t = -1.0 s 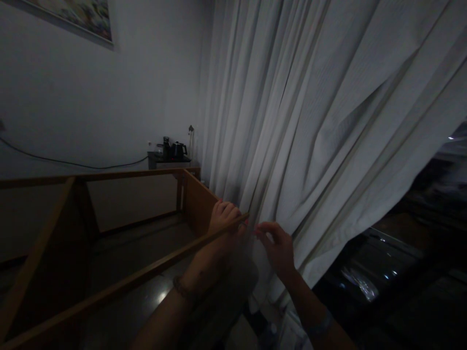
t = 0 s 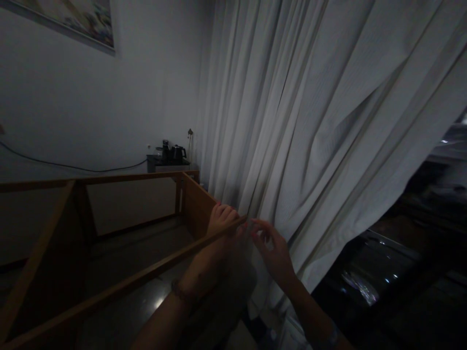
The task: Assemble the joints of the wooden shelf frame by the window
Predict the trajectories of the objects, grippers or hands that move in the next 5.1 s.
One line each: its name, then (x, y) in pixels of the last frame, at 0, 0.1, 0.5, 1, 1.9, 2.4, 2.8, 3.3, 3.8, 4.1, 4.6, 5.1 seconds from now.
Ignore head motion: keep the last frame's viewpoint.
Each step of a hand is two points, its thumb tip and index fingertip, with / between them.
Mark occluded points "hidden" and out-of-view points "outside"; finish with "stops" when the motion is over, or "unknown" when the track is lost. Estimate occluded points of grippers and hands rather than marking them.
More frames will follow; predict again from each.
right hand: (252, 233)/(249, 227) (252, 235)/(249, 228) (255, 243)/(243, 234) (254, 231)/(245, 229) (254, 234)/(250, 227) (253, 233)/(254, 245) (252, 234)/(250, 228) (251, 243)/(242, 232) (249, 245)/(244, 241) (253, 238)/(243, 241) (257, 228)/(253, 216) (252, 237)/(249, 229)

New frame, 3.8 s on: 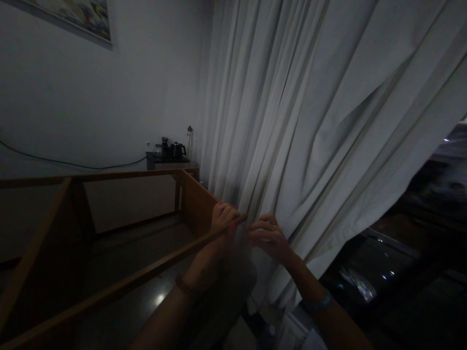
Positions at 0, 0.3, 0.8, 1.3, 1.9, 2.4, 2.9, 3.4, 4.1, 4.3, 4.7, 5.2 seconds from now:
right hand: (250, 244)/(245, 240) (254, 237)/(243, 240) (258, 227)/(254, 215) (252, 236)/(249, 227) (252, 233)/(252, 241) (251, 231)/(247, 237) (249, 248)/(243, 233) (247, 240)/(245, 241) (259, 221)/(248, 224) (257, 225)/(252, 221) (254, 237)/(247, 225) (257, 230)/(249, 224)

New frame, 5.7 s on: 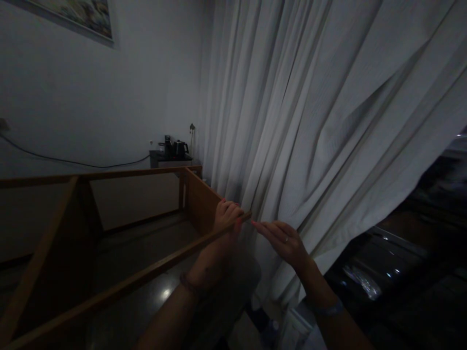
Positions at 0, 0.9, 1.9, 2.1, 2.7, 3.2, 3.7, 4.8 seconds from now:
right hand: (267, 231)/(254, 224) (259, 232)/(253, 224) (262, 241)/(249, 232) (264, 243)/(248, 233) (259, 240)/(249, 236) (255, 233)/(249, 231) (255, 235)/(247, 230) (263, 225)/(250, 226)

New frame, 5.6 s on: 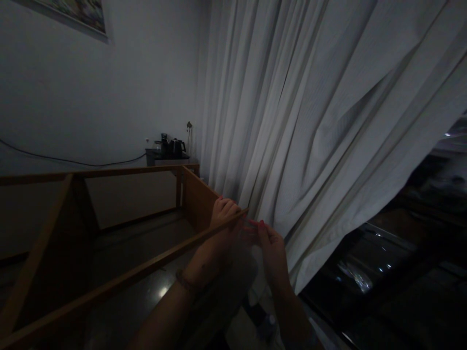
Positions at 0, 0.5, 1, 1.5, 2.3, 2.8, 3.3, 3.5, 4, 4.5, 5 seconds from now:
right hand: (260, 220)/(247, 222) (260, 220)/(247, 222) (260, 219)/(248, 223) (258, 222)/(257, 225) (254, 226)/(255, 241) (253, 226)/(253, 239) (255, 236)/(250, 230) (257, 240)/(250, 229) (253, 232)/(250, 233) (255, 226)/(255, 231) (259, 233)/(253, 222)

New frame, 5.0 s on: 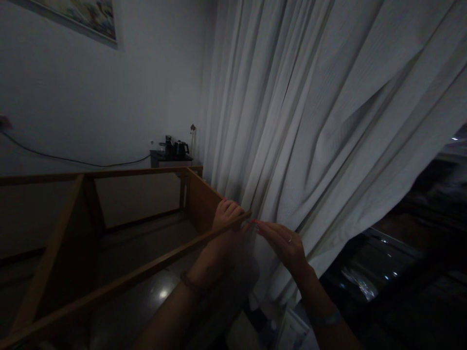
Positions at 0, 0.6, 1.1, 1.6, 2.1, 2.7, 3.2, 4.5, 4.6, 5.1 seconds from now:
right hand: (261, 235)/(256, 224) (256, 230)/(254, 240) (253, 228)/(249, 236) (254, 242)/(248, 229) (254, 230)/(250, 227) (258, 225)/(255, 216) (255, 231)/(254, 235) (253, 227)/(239, 244) stops

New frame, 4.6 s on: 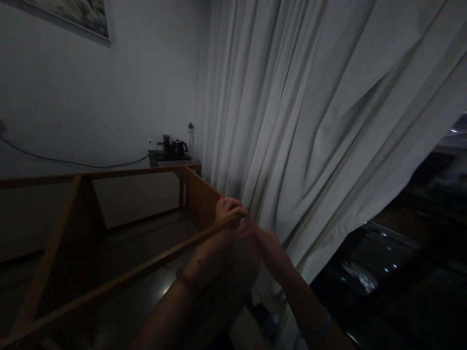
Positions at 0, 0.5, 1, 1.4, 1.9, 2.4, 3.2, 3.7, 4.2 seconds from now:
right hand: (253, 223)/(240, 241) (253, 223)/(240, 241) (255, 226)/(257, 218) (257, 236)/(250, 223) (255, 224)/(254, 230) (258, 224)/(253, 218) (254, 224)/(251, 227) (255, 220)/(250, 217) (258, 232)/(251, 225)

